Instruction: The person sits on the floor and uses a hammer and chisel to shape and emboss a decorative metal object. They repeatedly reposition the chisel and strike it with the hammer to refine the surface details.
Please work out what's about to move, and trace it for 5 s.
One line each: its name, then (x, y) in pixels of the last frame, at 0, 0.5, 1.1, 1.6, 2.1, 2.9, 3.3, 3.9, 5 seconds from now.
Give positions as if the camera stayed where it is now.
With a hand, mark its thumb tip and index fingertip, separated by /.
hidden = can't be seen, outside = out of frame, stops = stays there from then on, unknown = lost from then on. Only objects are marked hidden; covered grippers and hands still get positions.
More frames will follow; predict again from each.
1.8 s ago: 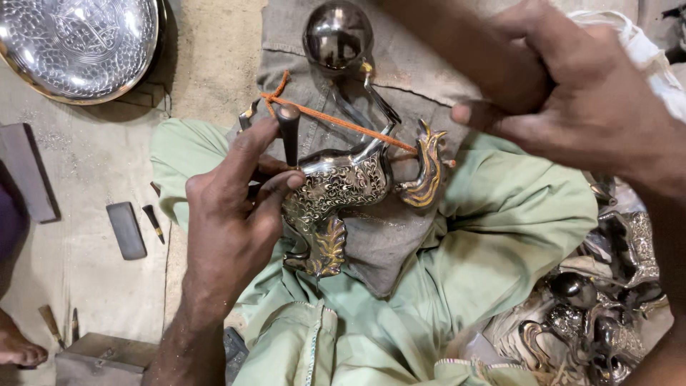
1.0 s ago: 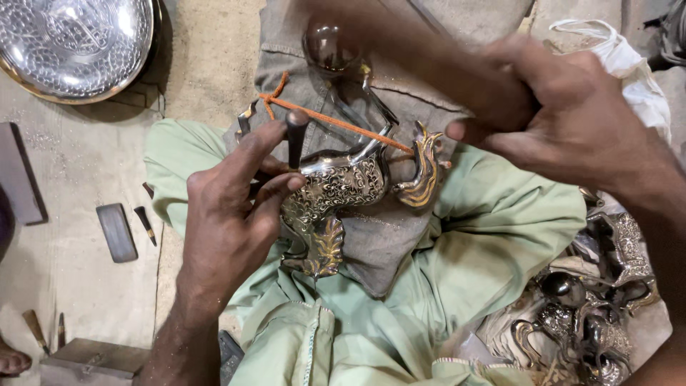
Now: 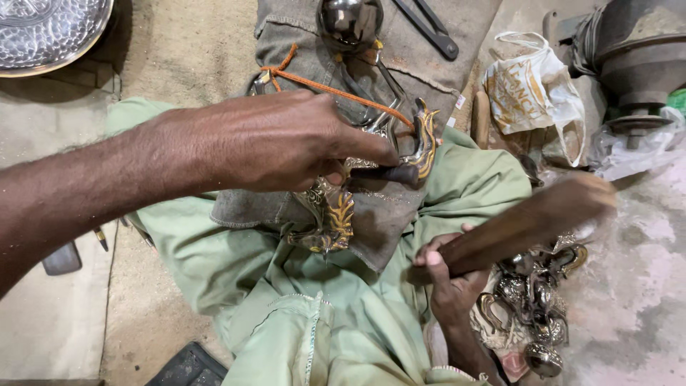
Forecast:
wooden mallet stick: (520, 227) (465, 200) (532, 217) (458, 206) (534, 222) (515, 212) (477, 206) (502, 253) (528, 265)
dark-handled chisel: (384, 174) (382, 171) (391, 176) (401, 172) (400, 174) (409, 168) (415, 162) (373, 232) (383, 228)
left hand: (323, 170)/(389, 162) (329, 172)/(397, 153) (336, 174)/(387, 162) (352, 170)/(404, 157) (353, 173)/(415, 161) (364, 164)/(427, 157) (366, 169)/(420, 160) (323, 220)/(366, 215) (334, 214)/(383, 208)
right hand: (429, 253)/(458, 230) (432, 243)/(461, 222) (441, 249)/(468, 232) (441, 245)/(464, 229) (442, 242)/(469, 225) (441, 247)/(462, 228) (441, 248)/(469, 224) (432, 279)/(470, 261) (443, 283)/(476, 267)

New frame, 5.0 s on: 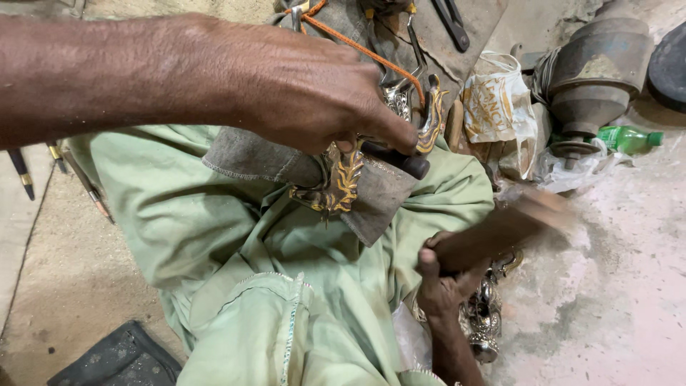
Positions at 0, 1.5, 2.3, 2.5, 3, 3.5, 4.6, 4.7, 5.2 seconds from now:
wooden mallet stick: (502, 232) (482, 255) (425, 232) (415, 238) (411, 227) (456, 177) (419, 178) (429, 168) (455, 95)
dark-handled chisel: (394, 159) (384, 169) (371, 183) (367, 188) (369, 185) (375, 135) (387, 158) (390, 107) (367, 98)
left hand: (344, 138)/(396, 139) (350, 147)/(390, 153) (339, 160)/(372, 167) (338, 153)/(368, 161) (320, 137)/(369, 161) (315, 135)/(385, 121) (319, 129)/(397, 142) (350, 121)/(416, 106) (330, 115)/(383, 80)
right hand: (419, 249)/(452, 234) (407, 245)/(433, 236) (404, 253)/(440, 241) (404, 251)/(426, 239) (395, 242)/(420, 238) (414, 216)/(460, 196) (404, 208)/(437, 195) (406, 204)/(443, 187) (471, 134)/(510, 112)

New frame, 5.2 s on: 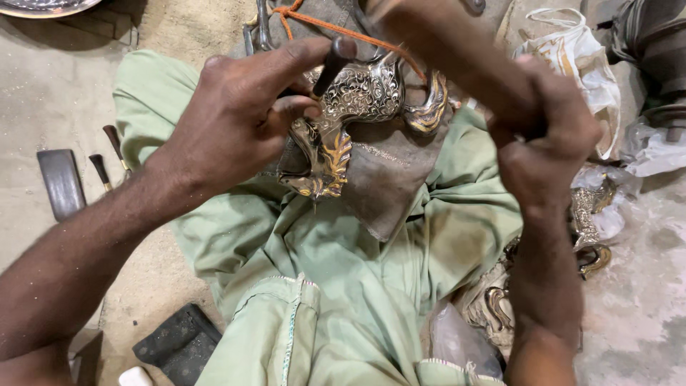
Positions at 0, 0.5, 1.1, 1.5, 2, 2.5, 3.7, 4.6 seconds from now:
wooden mallet stick: (461, 56) (484, 44) (386, 53) (369, 55) (364, 67) (549, 14) outside outside
dark-handled chisel: (330, 70) (323, 67) (317, 81) (315, 86) (321, 99) (356, 56) (330, 34) (335, 42)
left hand: (302, 94)/(336, 46) (298, 96)/(326, 48) (299, 96)/(330, 45) (299, 102)/(323, 52) (315, 115)/(333, 78) (325, 86)/(371, 35) (308, 73)/outside (333, 69)/(339, 5)
right hand: (491, 100)/(529, 63) (508, 69)/(541, 31) (482, 88)/(506, 55) (475, 100)/(486, 75) (465, 129)/(483, 90) (446, 116)/(477, 95) (469, 61)/(502, 1) (486, 61)/(488, 1)

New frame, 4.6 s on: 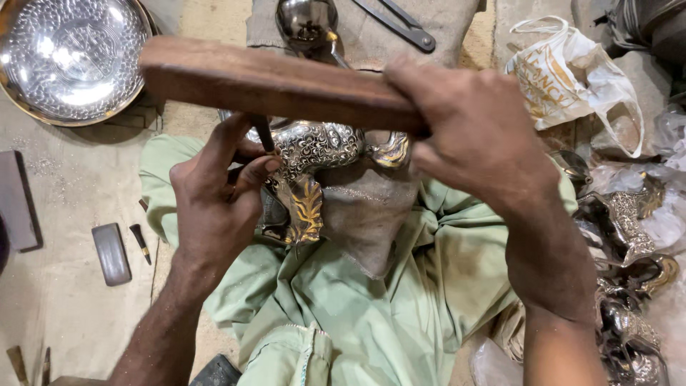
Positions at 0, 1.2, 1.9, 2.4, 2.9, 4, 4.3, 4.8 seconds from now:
wooden mallet stick: (289, 86) (294, 74) (249, 39) (173, 64) (121, 58) (150, 125) outside (356, 29)
dark-handled chisel: (265, 135) (183, 127) (194, 141) (174, 143) (170, 145) (75, 114) (48, 105) (164, 75)
engraved metal horse figurine: (311, 147) (311, 147) (311, 147) (311, 147) (311, 147) (311, 147) (311, 147) (286, 148)
left hand: (272, 154)/(256, 108) (232, 156)/(200, 117) (216, 159)/(173, 121) (207, 157)/(153, 125) (207, 156)/(148, 133) (213, 166)/(169, 142) (99, 113)/(23, 77) (189, 104)/(157, 48)
right hand: (416, 122)/(397, 74) (391, 140)/(392, 92) (320, 98)/(305, 49) (314, 84)/(305, 47) (281, 70)/(239, 25) (262, 97)/(223, 60) outside (365, 129)/(381, 72)

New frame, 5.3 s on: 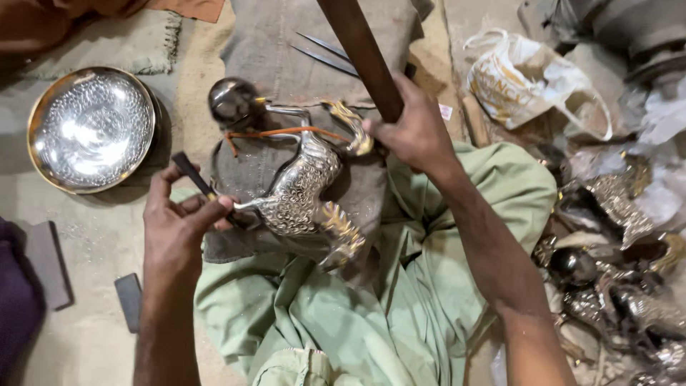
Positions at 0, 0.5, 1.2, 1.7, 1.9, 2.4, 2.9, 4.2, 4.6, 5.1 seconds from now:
wooden mallet stick: (362, 54) (421, 101) (442, 112) (457, 103) (432, 115) (442, 108) (432, 120) (428, 125) (426, 139) (429, 139)
dark-handled chisel: (197, 180) (334, 129) (359, 122) (357, 124) (358, 124) (359, 127) (362, 127) (355, 130) (358, 142) (349, 152)
left hand: (224, 201)/(194, 168) (335, 163)/(333, 109) (346, 151)/(365, 94) (343, 154)/(358, 98) (344, 154)/(359, 98) (342, 153)/(365, 98) (347, 155)/(368, 99) (345, 160)/(360, 109) (336, 163)/(364, 116) (337, 177)/(349, 137)
right hand: (361, 122)/(375, 72) (409, 168)/(439, 127) (450, 167)/(471, 152) (478, 156)/(479, 136) (478, 161)/(478, 139) (469, 165)/(477, 146) (471, 174)/(472, 148) (450, 178)/(464, 152) (466, 172)/(477, 142) (457, 181)/(472, 159)

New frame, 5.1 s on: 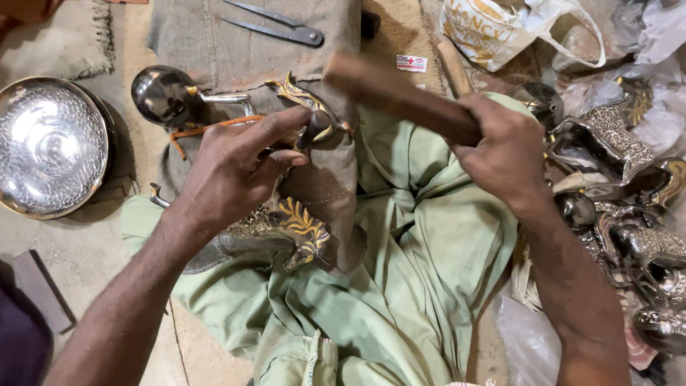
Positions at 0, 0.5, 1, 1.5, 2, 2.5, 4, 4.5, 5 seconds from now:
wooden mallet stick: (405, 96) (433, 84) (415, 102) (411, 117) (485, 71) (398, 122) (543, 75) (451, 115) (409, 139)
dark-handled chisel: (311, 130) (312, 135) (313, 137) (312, 139) (315, 132) (308, 139) (316, 158) (318, 158) (311, 161)
left hand: (303, 161)/(306, 113) (302, 163)/(307, 114) (302, 164)/(309, 117) (303, 164)/(312, 114) (301, 159)/(316, 108) (295, 163)/(311, 124) (293, 179)/(314, 140) (294, 181)/(313, 142) (298, 184)/(313, 144)
right hand: (443, 140)/(456, 113) (461, 125)/(475, 111) (457, 137)/(469, 117) (447, 152)/(468, 136) (445, 145)/(467, 131) (450, 146)/(456, 132) (451, 141)/(467, 141) (453, 152)/(471, 155) (443, 167)/(473, 157)

